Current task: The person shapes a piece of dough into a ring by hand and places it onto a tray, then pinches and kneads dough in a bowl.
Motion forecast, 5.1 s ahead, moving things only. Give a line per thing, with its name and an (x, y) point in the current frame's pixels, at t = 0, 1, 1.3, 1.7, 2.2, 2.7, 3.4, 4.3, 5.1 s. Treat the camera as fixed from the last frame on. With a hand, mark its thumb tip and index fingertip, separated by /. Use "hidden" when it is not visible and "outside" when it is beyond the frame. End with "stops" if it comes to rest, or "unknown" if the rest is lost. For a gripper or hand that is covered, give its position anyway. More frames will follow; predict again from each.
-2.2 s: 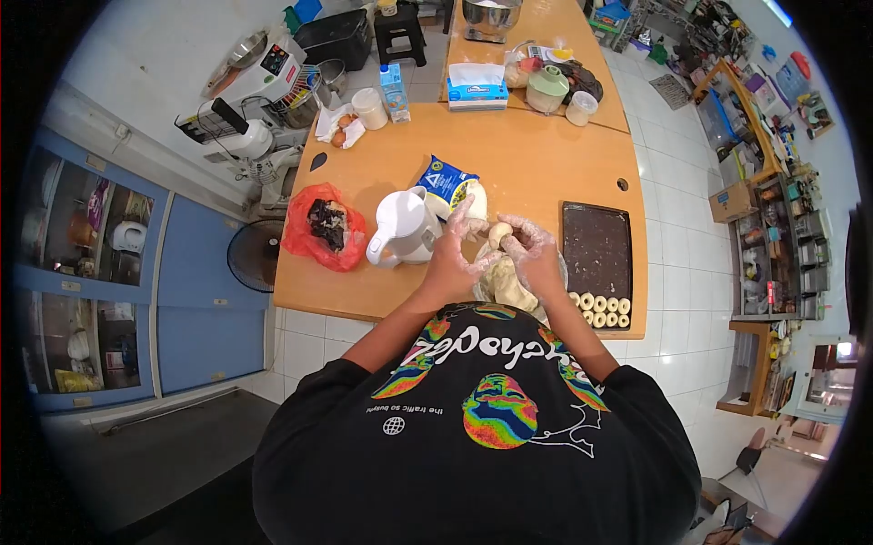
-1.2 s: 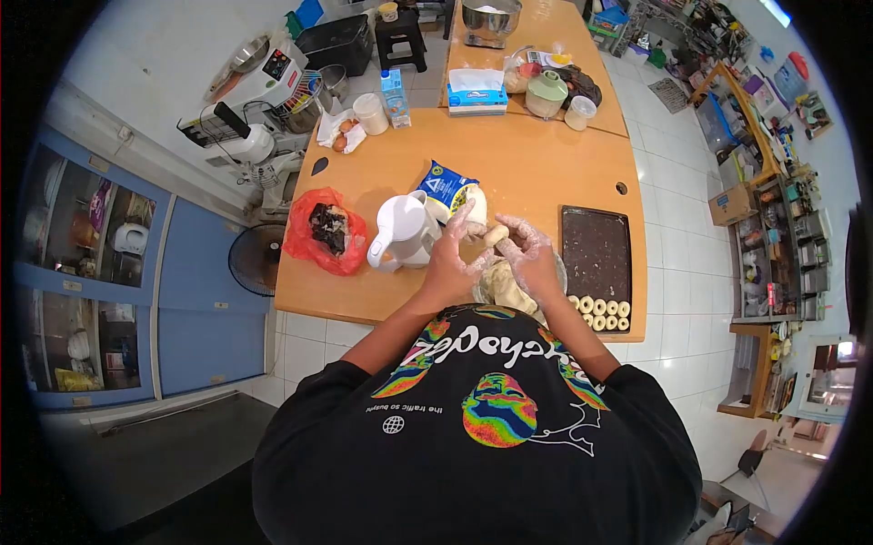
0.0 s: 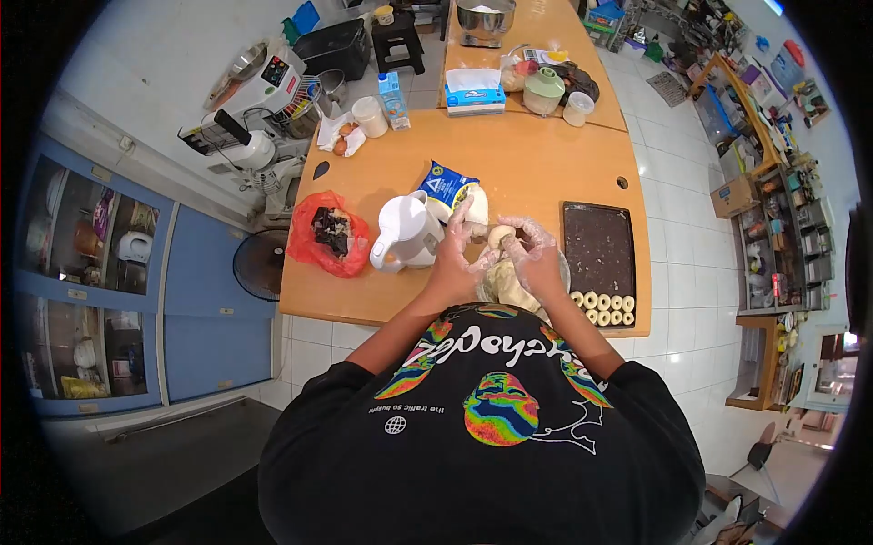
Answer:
left hand: (496, 251)/(469, 199) (501, 259)/(468, 205) (503, 257)/(475, 205) (497, 252)/(471, 202) (493, 246)/(463, 197) (496, 252)/(466, 202) (501, 257)/(468, 204) (495, 247)/(452, 193) (493, 250)/(456, 196)

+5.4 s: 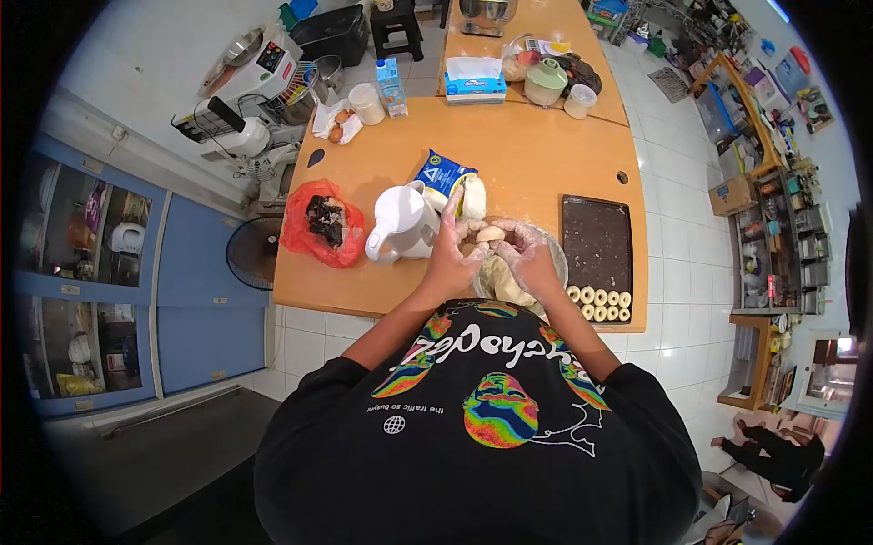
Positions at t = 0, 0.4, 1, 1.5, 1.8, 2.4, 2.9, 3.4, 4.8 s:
left hand: (486, 242)/(454, 189) (491, 242)/(462, 191) (488, 237)/(459, 189) (487, 235)/(451, 188) (487, 237)/(455, 190) (484, 236)/(455, 192) (487, 236)/(471, 195) stops

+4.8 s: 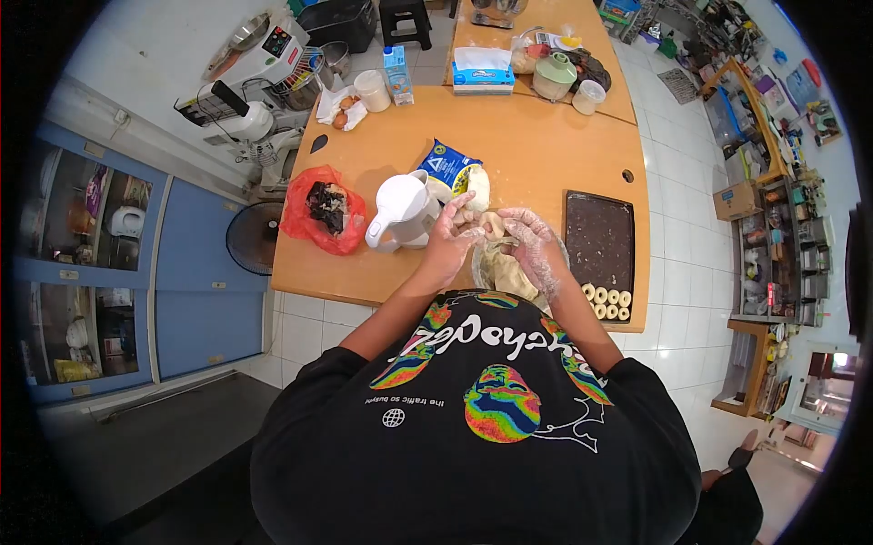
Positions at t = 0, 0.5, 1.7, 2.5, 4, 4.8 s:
small piece of pale dough: (491, 225) (492, 228) (493, 227) (491, 225) (518, 260) (551, 262)
left hand: (482, 226)/(472, 192) (487, 231)/(481, 196) (478, 223)/(474, 193) (474, 219)/(472, 194) (508, 254)/(510, 231) (541, 261)/(537, 236)
right hand: (508, 221)/(503, 212) (508, 224)/(503, 212) (506, 224)/(502, 210) (505, 218)/(500, 206) (532, 251)/(526, 237) (565, 262)/(556, 245)

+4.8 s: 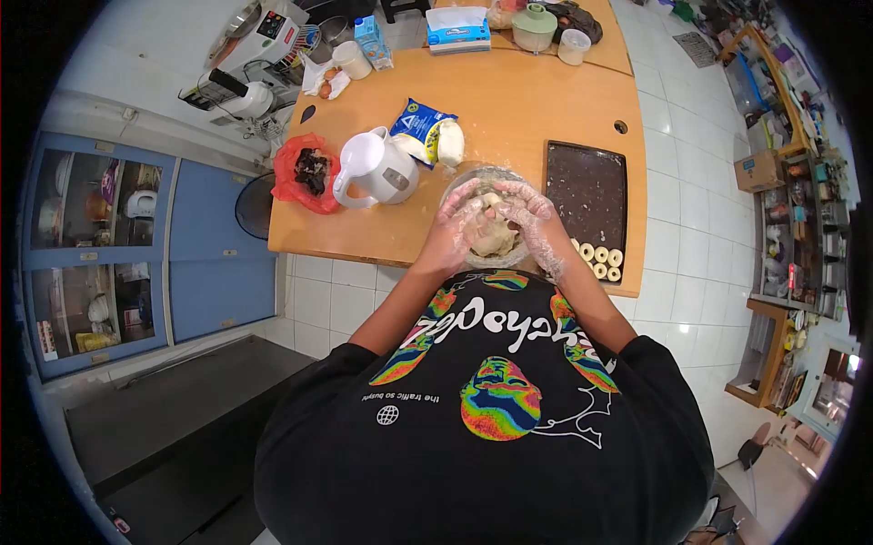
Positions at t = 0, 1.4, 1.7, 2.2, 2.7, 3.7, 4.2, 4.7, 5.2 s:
small piece of pale dough: (490, 204) (511, 191) (512, 193) (511, 192) (512, 192) (506, 193) stops
left hand: (478, 203)/(477, 179) (495, 194)/(499, 168) (491, 188)/(493, 161) (494, 192)/(498, 168) (493, 192)/(495, 169) (490, 192)/(492, 167) (481, 184)/(482, 160) (485, 188)/(488, 169) (482, 186)/(486, 169)
right hand: (502, 203)/(495, 187) (526, 181)/(517, 164) (525, 182)/(516, 164) (524, 185)/(515, 167) (529, 182)/(519, 163) (516, 186)/(508, 171) (510, 188)/(503, 172) stops

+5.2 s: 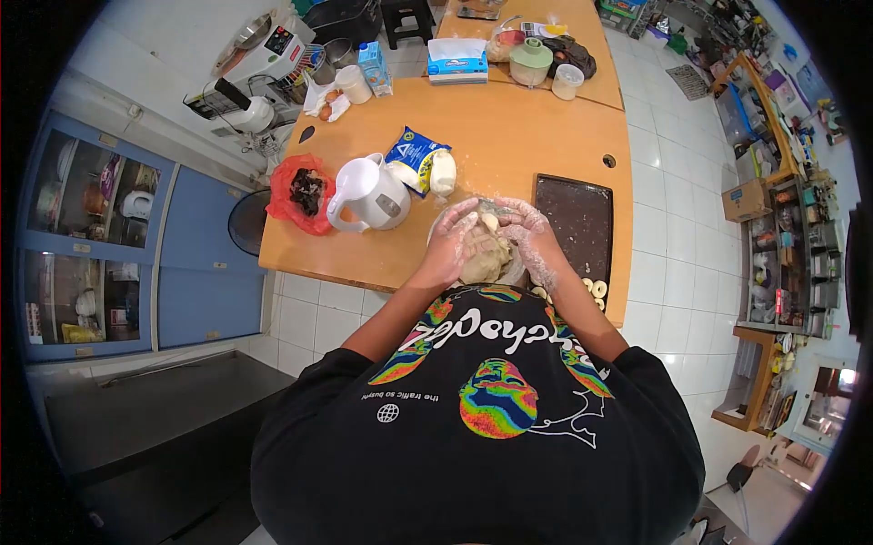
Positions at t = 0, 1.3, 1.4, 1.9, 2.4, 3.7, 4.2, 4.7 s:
small piece of pale dough: (490, 222) (498, 224) (498, 225) (499, 218) (489, 231) (465, 235) (456, 231) (436, 232)
left hand: (471, 216)/(476, 199) (468, 214)/(486, 206) (466, 213)/(487, 206) (469, 211)/(489, 207) (464, 220)/(475, 210) (443, 212)/(457, 200) (433, 213)/(454, 208) (425, 208)/(442, 200)
right hand: (498, 224)/(495, 203) (506, 216)/(501, 205) (506, 216)/(499, 206) (505, 217)/(500, 204) (497, 223)/(495, 206) (473, 229)/(479, 214) (467, 231)/(471, 216) (457, 225)/(464, 211)

